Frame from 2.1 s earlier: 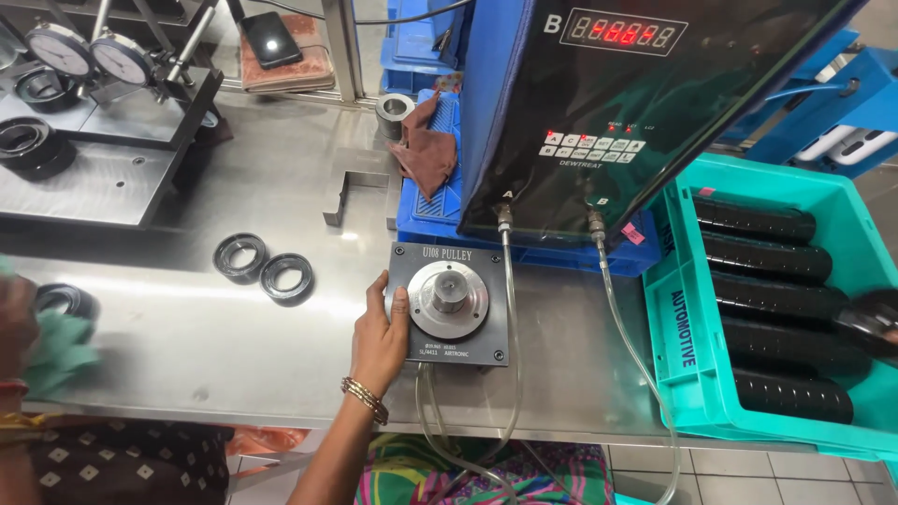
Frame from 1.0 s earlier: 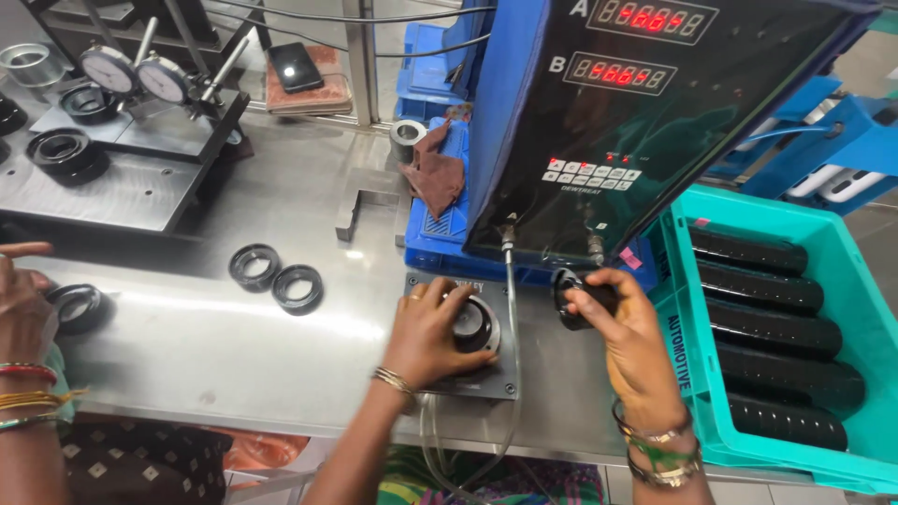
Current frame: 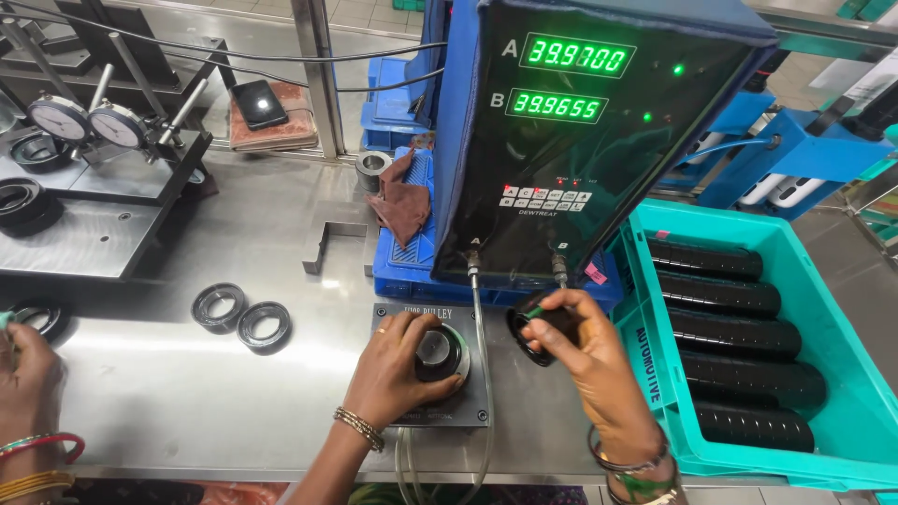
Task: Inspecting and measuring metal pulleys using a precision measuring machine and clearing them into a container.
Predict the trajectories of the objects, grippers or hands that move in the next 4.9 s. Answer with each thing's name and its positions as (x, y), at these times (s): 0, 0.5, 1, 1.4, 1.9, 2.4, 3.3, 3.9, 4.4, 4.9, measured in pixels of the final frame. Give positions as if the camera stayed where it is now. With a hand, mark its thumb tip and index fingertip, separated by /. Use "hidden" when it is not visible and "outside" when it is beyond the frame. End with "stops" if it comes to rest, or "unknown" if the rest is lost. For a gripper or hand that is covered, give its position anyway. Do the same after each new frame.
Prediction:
black metal pulley: (264, 327) (264, 327) (264, 327) (225, 342) (148, 367) stops
black metal pulley: (435, 351) (333, 302) (343, 251) (282, 320) (205, 345) stops
black metal pulley: (536, 330) (433, 343) (430, 353) (430, 353) (438, 349) (434, 351) (343, 262) (275, 302) stops
black metal pulley: (561, 325) (524, 325) (489, 325) (546, 322) (551, 328) (514, 330) (442, 345) (442, 345) (453, 345) (437, 351)
left hand: (459, 382)/(439, 319) (366, 307)/(336, 302) (357, 276)/(350, 261) (312, 335)/(286, 328) (462, 377)/(451, 321) (462, 376)/(436, 321) (354, 283)/(350, 270) (372, 318)/(349, 296) (473, 367)/(452, 313) (460, 385)/(437, 317)
right hand: (536, 325)/(543, 307) (425, 378)/(403, 357) (478, 340)/(490, 310) (533, 319)/(544, 300) (537, 326)/(548, 308) (493, 333)/(505, 313) (766, 363)/(805, 362) (759, 399)/(785, 437) (764, 405)/(798, 418) unknown

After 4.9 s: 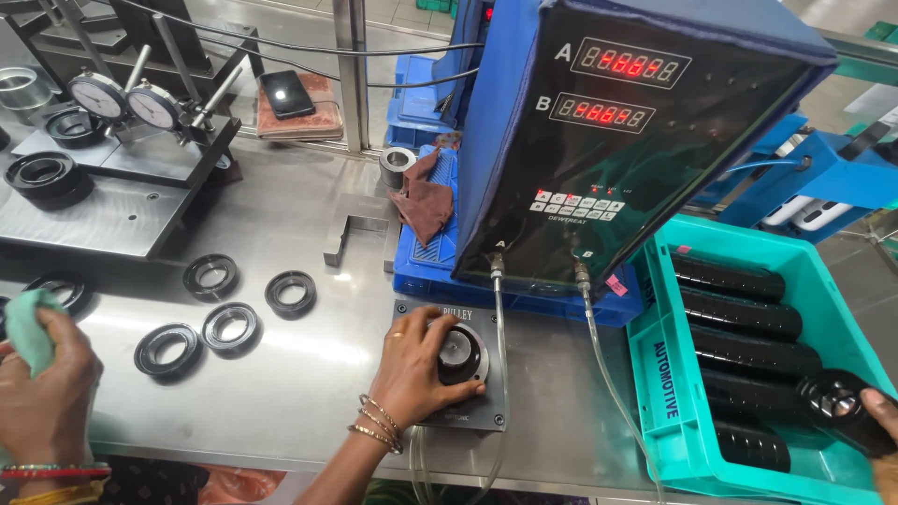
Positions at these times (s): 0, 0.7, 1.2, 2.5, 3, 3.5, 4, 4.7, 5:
black metal pulley: (290, 293) (290, 293) (290, 293) (255, 289) (230, 279) stops
black metal pulley: (455, 352) (456, 353) (432, 307) (297, 308) (270, 308) (270, 308) (270, 308) (270, 308) (274, 301)
black metal pulley: hidden (633, 385) (519, 342) (456, 359) (461, 358) (467, 359) (370, 274) (368, 254) (322, 302)
black metal pulley: hidden (654, 382) (538, 346) (547, 353) (566, 360) (551, 360) (469, 333) (458, 358) (458, 358)
black metal pulley: hidden (674, 380) hidden (576, 353) (594, 362) (578, 361) (552, 355) (518, 346) (585, 346)
left hand: (477, 388)/(457, 318) (461, 402)/(460, 311) (460, 333)/(429, 288) (326, 321)/(294, 312) (466, 391)/(451, 317) (478, 399)/(463, 327) (393, 282)/(354, 292) (378, 276)/(365, 267) (343, 323)/(315, 318)

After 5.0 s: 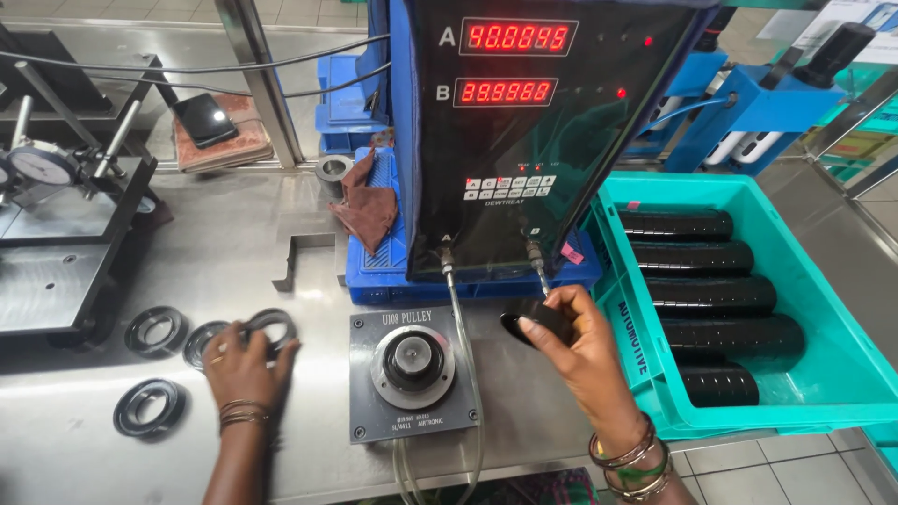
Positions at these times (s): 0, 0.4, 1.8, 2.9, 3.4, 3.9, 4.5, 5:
black metal pulley: (209, 345) outside stops
black metal pulley: (269, 332) (108, 382) stops
black metal pulley: (413, 358) (412, 363) (320, 298) (254, 342) (254, 342) (254, 342) (243, 325) (138, 425)
black metal pulley: (536, 323) (535, 325) (412, 365) (423, 358) (414, 363) (307, 324) (303, 295) (168, 365)
black metal pulley: hidden hidden hidden hidden (606, 313) (402, 349) (404, 365) (404, 365)
black metal pulley: hidden hidden hidden hidden (633, 312) (553, 327) (463, 344) (507, 328)
left hand: (302, 346)/(273, 347) (444, 387)/(407, 326) (349, 314)/(327, 305) (452, 393)/(425, 332) (432, 383)/(404, 328) (334, 330)/(303, 321) (316, 312)/(303, 304) (360, 380)/(331, 347)
right hand: (522, 327)/(542, 312) (521, 333)/(542, 320) (507, 333)/(524, 311) (710, 369)/(727, 350) (615, 330)/(629, 295) (417, 391)/(375, 369) (462, 348)/(470, 315) (512, 315)/(523, 309)

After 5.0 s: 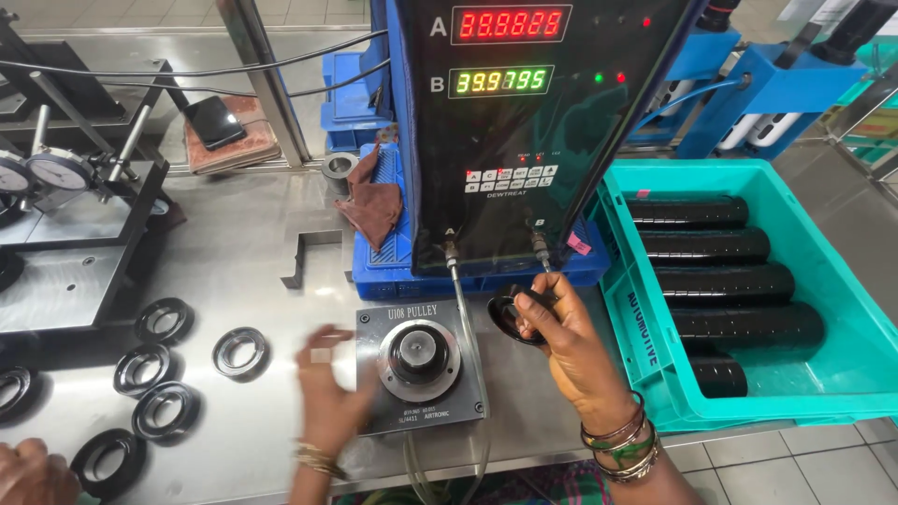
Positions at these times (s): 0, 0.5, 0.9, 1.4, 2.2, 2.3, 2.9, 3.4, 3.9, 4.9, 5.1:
black metal pulley: (418, 353) (411, 333) (323, 317) (319, 271) (245, 360) (245, 360) (245, 360) (245, 360) (230, 361) (178, 381) (178, 381)
black metal pulley: (521, 314) (492, 318) (416, 344) (422, 349) (422, 349) (424, 347) (324, 298) (321, 275) (288, 328) (192, 306) (192, 306)
black metal pulley: hidden hidden hidden hidden (702, 317) (662, 302) (430, 326) (413, 344) (423, 345) (421, 341) (362, 293)
black metal pulley: hidden hidden hidden hidden (731, 313) (692, 299) hidden hidden (561, 314) (516, 321) (451, 341)
left hand: (374, 367)/(345, 335) (443, 345)/(401, 307) (350, 315)/(319, 314) (346, 284)/(332, 274) (416, 378)/(385, 325) (458, 380)/(424, 317) (358, 301)/(324, 303) (341, 295)/(332, 282) (322, 337)/(285, 335) (449, 366)/(416, 320) (400, 316)/(356, 315)
right hand: (524, 301)/(535, 294) (476, 323)/(495, 312) (391, 380)/(400, 355) (687, 331)/(721, 331) (712, 296)/(736, 290) (676, 291)/(694, 284) (418, 371)/(414, 350) (409, 374)/(401, 358) (545, 303)/(565, 288) (501, 315)/(516, 301) (427, 346)/(446, 326)

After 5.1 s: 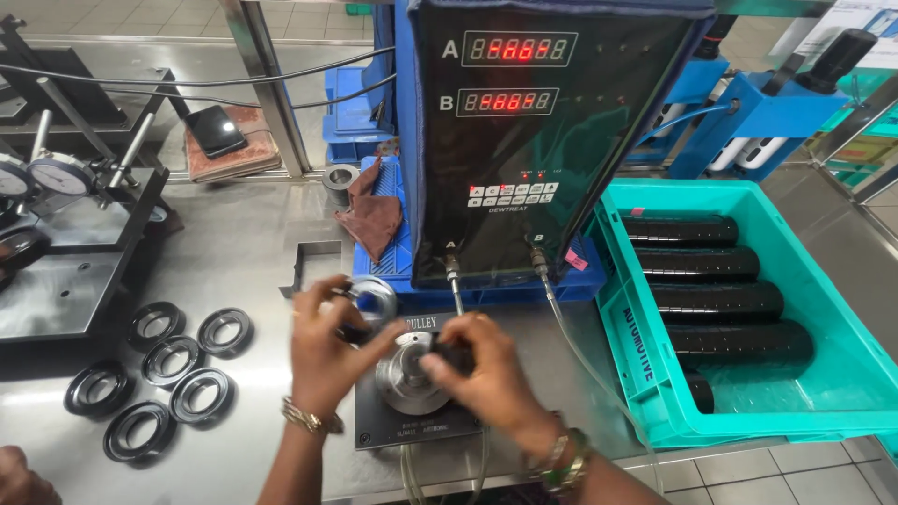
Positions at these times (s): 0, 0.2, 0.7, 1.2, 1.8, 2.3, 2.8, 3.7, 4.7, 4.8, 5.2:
black metal pulley: (365, 307) (310, 325) (318, 285) (273, 327) (208, 337) stops
black metal pulley: (449, 356) (414, 354) (423, 363) (423, 363) (420, 363) (317, 332) (323, 282) (226, 378) stops
black metal pulley: hidden hidden hidden hidden (623, 323) (410, 345) (416, 362) (418, 365) (321, 286) (323, 272) (281, 361)
black metal pulley: hidden hidden hidden hidden (657, 320) (555, 335) (460, 349) (500, 328) (422, 367) stops
left hand: (400, 331)/(357, 329) (341, 328)/(305, 338) (344, 304)/(329, 290) (299, 338)/(266, 339) (450, 383)/(419, 332) (343, 335)/(316, 334) (342, 298)/(333, 288) (449, 406)/(413, 338) (349, 304)/(336, 296) (345, 296)/(337, 287) (319, 375)/(285, 374)
right hand: (427, 361)/(446, 340) (385, 390)/(390, 362) (699, 342)/(724, 324) (689, 374)/(686, 358) (632, 335)/(648, 308) (411, 395)/(386, 379) (438, 361)/(448, 333) (477, 339)/(493, 314) (680, 347)/(696, 346) (675, 362)/(682, 351) (757, 306)/(743, 302)

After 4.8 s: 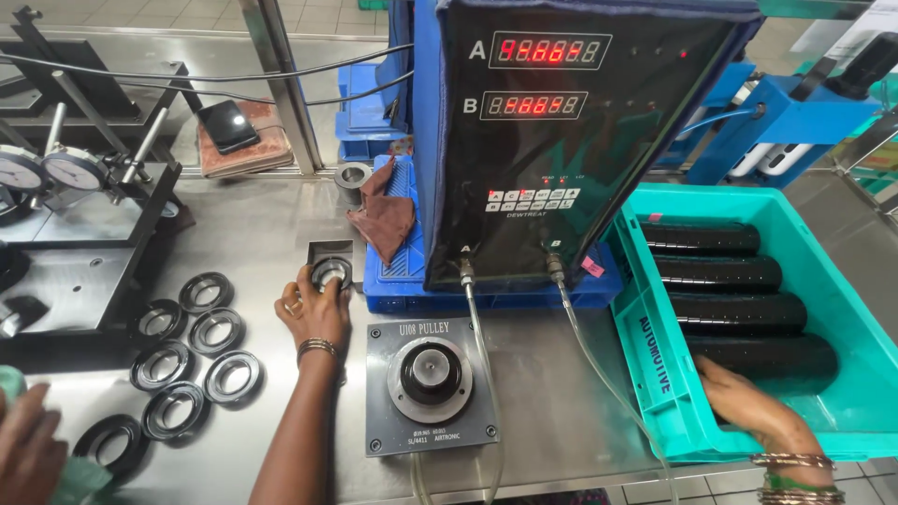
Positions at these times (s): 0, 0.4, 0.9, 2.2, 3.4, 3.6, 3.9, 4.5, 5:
black metal pulley: (233, 377) (223, 377) (198, 389) stops
black metal pulley: (330, 275) (285, 367) (234, 421) stops
black metal pulley: (429, 370) (429, 370) (428, 372) (324, 321) (248, 355) stops
black metal pulley: hidden (748, 337) (535, 347) (424, 373) (425, 369) (379, 314) (322, 331) (319, 271) (325, 272)
black metal pulley: hidden hidden hidden hidden (628, 334) (495, 355) (421, 349) (421, 375) (421, 375)
black metal pulley: hidden hidden hidden hidden (664, 331) (517, 350) (494, 352) (449, 356) (509, 345)
left hand: (350, 299)/(342, 289) (323, 379)/(288, 377) (459, 396)/(427, 342) (344, 336)/(319, 325) (457, 397)/(427, 349) (416, 334)/(371, 316) (347, 331)/(315, 335) (341, 299)/(324, 287) (361, 301)/(336, 275)
right hand: (687, 371)/(693, 360) (777, 319)/(762, 314) (545, 330)/(538, 315) (681, 379)/(665, 330) (656, 338)/(660, 305) (486, 382)/(497, 340) (411, 406)/(394, 381) (431, 381)/(435, 351) (500, 346)/(512, 324)

